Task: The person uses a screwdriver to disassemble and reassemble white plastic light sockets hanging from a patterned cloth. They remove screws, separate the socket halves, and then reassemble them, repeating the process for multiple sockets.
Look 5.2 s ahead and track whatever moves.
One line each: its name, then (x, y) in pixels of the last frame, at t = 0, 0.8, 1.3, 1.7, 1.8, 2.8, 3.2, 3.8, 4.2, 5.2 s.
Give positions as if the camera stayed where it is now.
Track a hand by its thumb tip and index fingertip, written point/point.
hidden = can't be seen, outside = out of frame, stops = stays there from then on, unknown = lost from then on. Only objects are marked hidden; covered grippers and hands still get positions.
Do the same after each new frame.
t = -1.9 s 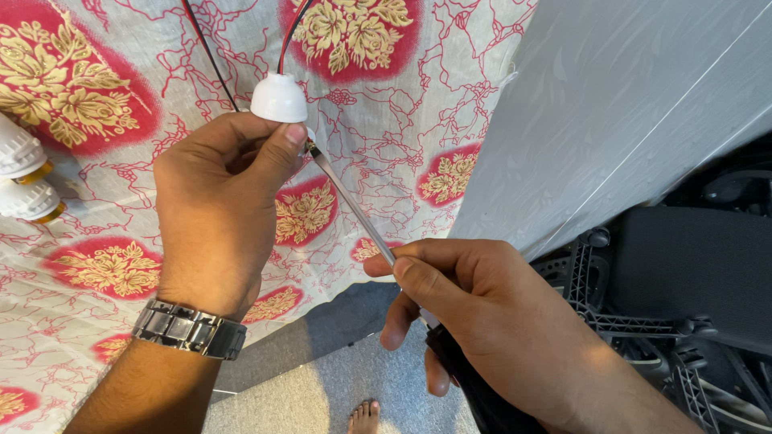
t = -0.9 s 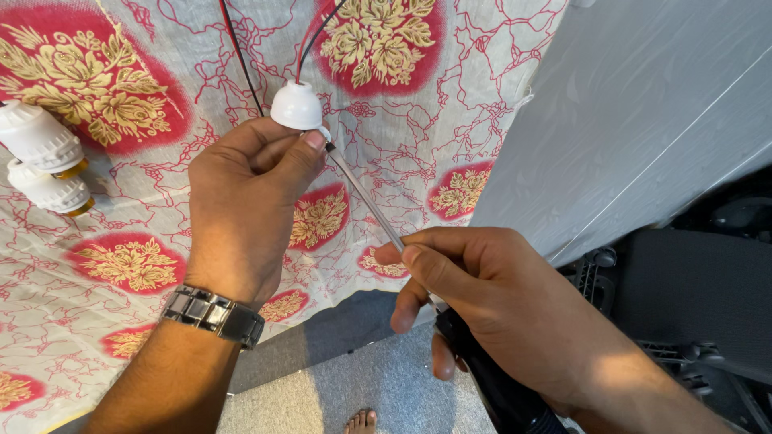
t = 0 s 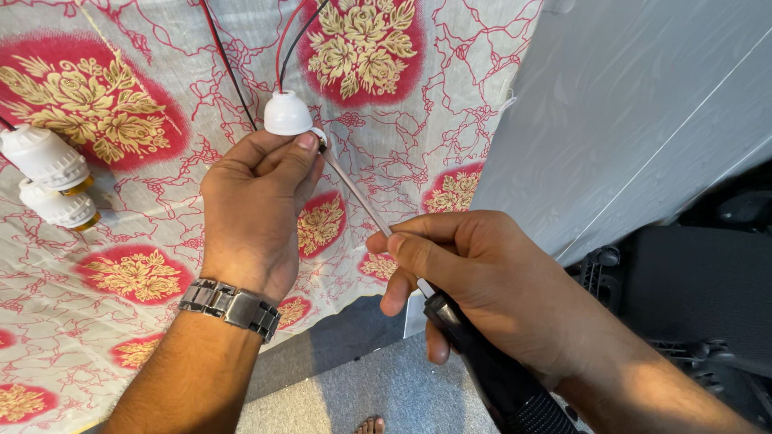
black-handled flat screwdriver: (427, 292) (424, 288) (425, 284) (426, 284) (421, 284) (442, 280) (459, 235) (442, 196) (441, 180) (442, 209)
white dome-shaped socket cap: (287, 113) (276, 109) (278, 108) (281, 111) (285, 114) (301, 118) (316, 125) (345, 144) stops
small white socket terminal disc: (317, 139) (313, 132) (316, 131) (316, 133) (318, 134) (329, 137) (347, 142) (372, 177) (378, 180) (381, 170)
left hand: (304, 142)/(306, 134) (296, 133)/(297, 131) (300, 133)/(300, 126) (304, 137)/(303, 130) (308, 139)/(305, 133) (323, 144)/(318, 137) (337, 152)/(334, 147) (365, 170)/(364, 168) (369, 172)/(370, 176) (367, 164)/(370, 167)
right hand: (397, 240)/(372, 258) (394, 237)/(370, 258) (393, 230)/(369, 244) (393, 233)/(373, 247) (388, 236)/(372, 244) (416, 236)/(387, 244) (400, 186)/(392, 204) (377, 174)/(385, 194) (381, 183)/(390, 185) (399, 164)/(391, 190)

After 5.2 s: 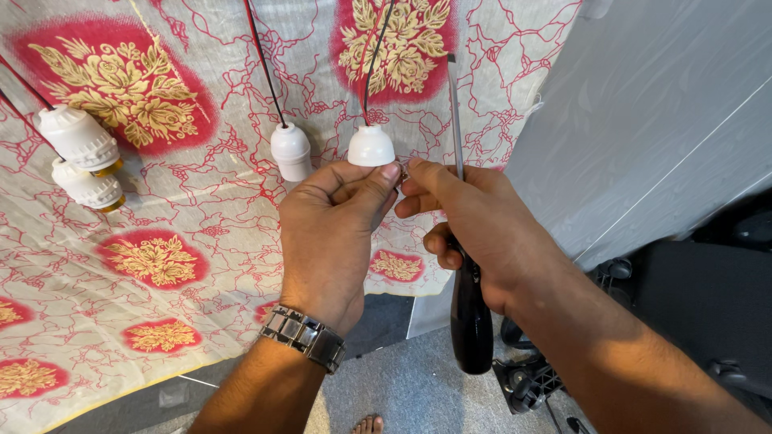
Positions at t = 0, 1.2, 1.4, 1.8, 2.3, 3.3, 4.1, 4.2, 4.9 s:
black-handled flat screwdriver: (462, 219) (467, 216) (466, 217) (467, 218) (464, 192) (464, 209) (469, 187) (477, 210) (465, 237)
white dome-shaped socket cap: (370, 146) (376, 143) (379, 143) (380, 145) (378, 148) (370, 151) (364, 149) (366, 150) (388, 163)
small white socket terminal disc: (401, 175) (400, 183) (402, 182) hidden hidden (397, 182) (394, 178) (396, 178) (406, 198)
left hand: (387, 169)/(390, 171) (389, 166)/(399, 165) (393, 165)/(400, 164) (392, 168)/(399, 164) (392, 170)/(397, 167) (387, 169)/(398, 170) (374, 165)/(387, 167) (378, 166)/(390, 171) (392, 178)/(408, 182)
right hand: (420, 170)/(409, 196) (410, 173)/(415, 195) (412, 175)/(410, 203) (414, 173)/(416, 204) (397, 173)/(408, 192) (405, 179)/(409, 185) (407, 178)/(414, 180) (423, 174)/(423, 183) (422, 187)/(421, 195)

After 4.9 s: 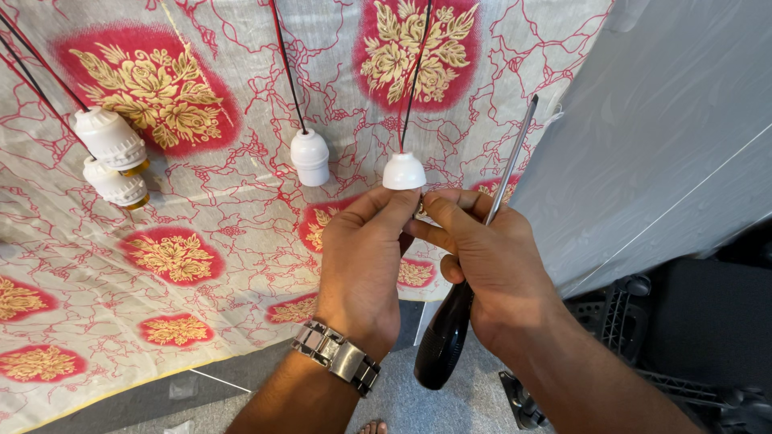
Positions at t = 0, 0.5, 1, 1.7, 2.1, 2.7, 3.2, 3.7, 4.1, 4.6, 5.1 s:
black-handled flat screwdriver: (478, 247) (480, 245) (485, 271) (496, 320) (519, 293) (565, 320) (587, 379) outside outside outside outside
white dome-shaped socket cap: (403, 171) (405, 187) (412, 187) (414, 219) (410, 240) (432, 280) (448, 312) (420, 406) outside outside outside
small white socket terminal disc: (420, 206) (416, 213) (421, 226) (437, 273) (456, 260) (490, 275) (503, 328) (506, 413) outside outside outside
left hand: (407, 186)/(422, 190) (379, 171)/(406, 183) (412, 169)/(422, 156) (420, 200)/(428, 194) (385, 212)/(421, 221) (420, 243)/(446, 252) (471, 291)/(472, 272) (461, 405)/(475, 384) outside outside outside
right hand: (436, 196)/(435, 203) (434, 201)/(434, 206) (440, 217)/(431, 228) (450, 257)/(447, 272) (473, 245)/(475, 256) (524, 261)/(508, 266) (535, 323)/(520, 328) (551, 414)/(535, 410) outside outside outside

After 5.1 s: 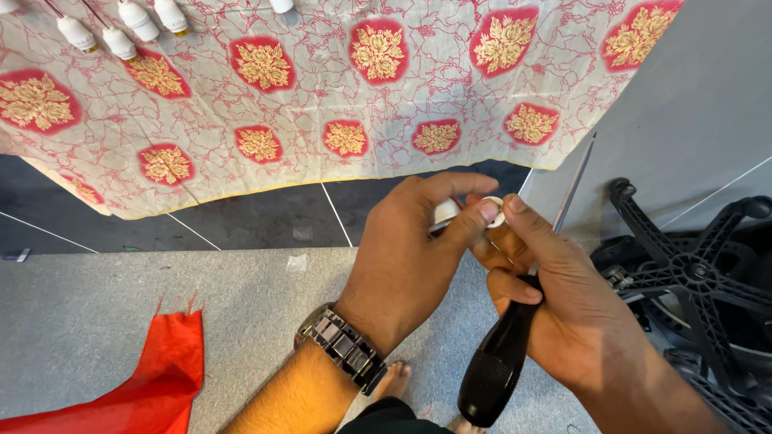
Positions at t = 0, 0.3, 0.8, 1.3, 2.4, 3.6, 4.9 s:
black-handled flat screwdriver: (539, 268) (517, 263) (459, 265) (459, 280) outside hidden hidden
white dome-shaped socket cap: (445, 213) (420, 199) (395, 193) (401, 213) (593, 359) hidden hidden
small white socket terminal disc: (492, 212) (471, 209) hidden hidden (590, 361) hidden hidden
left hand: (489, 207)/(483, 185) (447, 193)/(449, 164) (413, 215)/(411, 170) (405, 233)/(416, 192) (575, 315)/(636, 343) unknown
right hand: (518, 199)/(503, 216) (500, 197)/(489, 212) (456, 187)/(443, 212) (435, 210)/(422, 232) outside unknown

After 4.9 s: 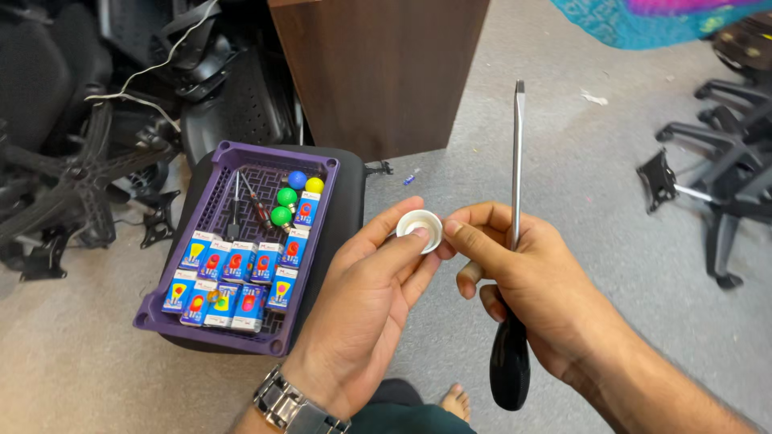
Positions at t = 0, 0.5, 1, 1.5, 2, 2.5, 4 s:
black-handled flat screwdriver: (514, 253) (535, 56) outside outside outside outside outside
white dome-shaped socket cap: (419, 231) (456, 60) outside outside outside outside outside
small white socket terminal disc: (419, 233) (457, 64) outside outside outside outside outside
left hand: (416, 230)/(422, 207) (473, 65)/(449, 53) outside outside outside outside outside
right hand: (452, 223)/(448, 240) (488, 52)/(481, 69) outside outside outside outside outside

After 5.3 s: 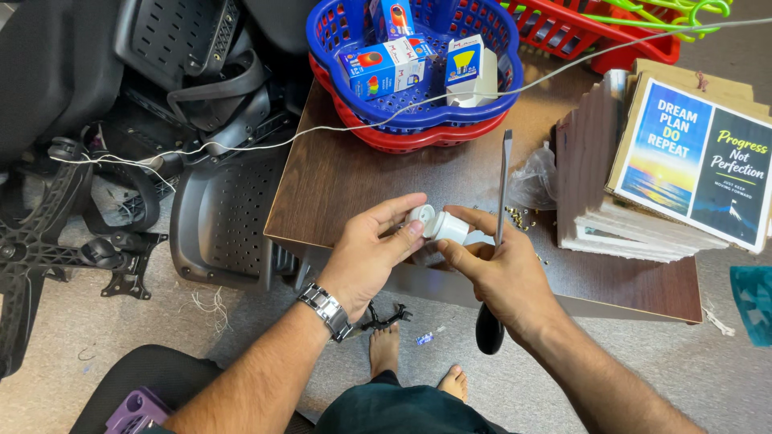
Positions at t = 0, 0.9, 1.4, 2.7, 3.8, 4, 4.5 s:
black-handled flat screwdriver: (498, 245) (498, 257) (501, 260) (495, 283) (508, 320) (488, 309) (495, 309)
white dome-shaped socket cap: (422, 221) (429, 223) (430, 224) (427, 225) (424, 186) stops
white cylindrical socket body: (451, 228) (451, 226) (451, 230) (445, 234) (421, 196) stops
left hand: (422, 226)/(427, 199) (436, 237)/(438, 209) (437, 237)/(440, 209) (437, 244)/(436, 212) (396, 286)/(398, 269) (389, 289)/(388, 270) (391, 338)/(380, 315)
right hand: (440, 247)/(448, 213) (457, 228)/(448, 227) (458, 224)/(446, 244) (472, 233)/(449, 254) (473, 283)/(460, 299) (446, 285)/(438, 301) (445, 308)/(439, 322)

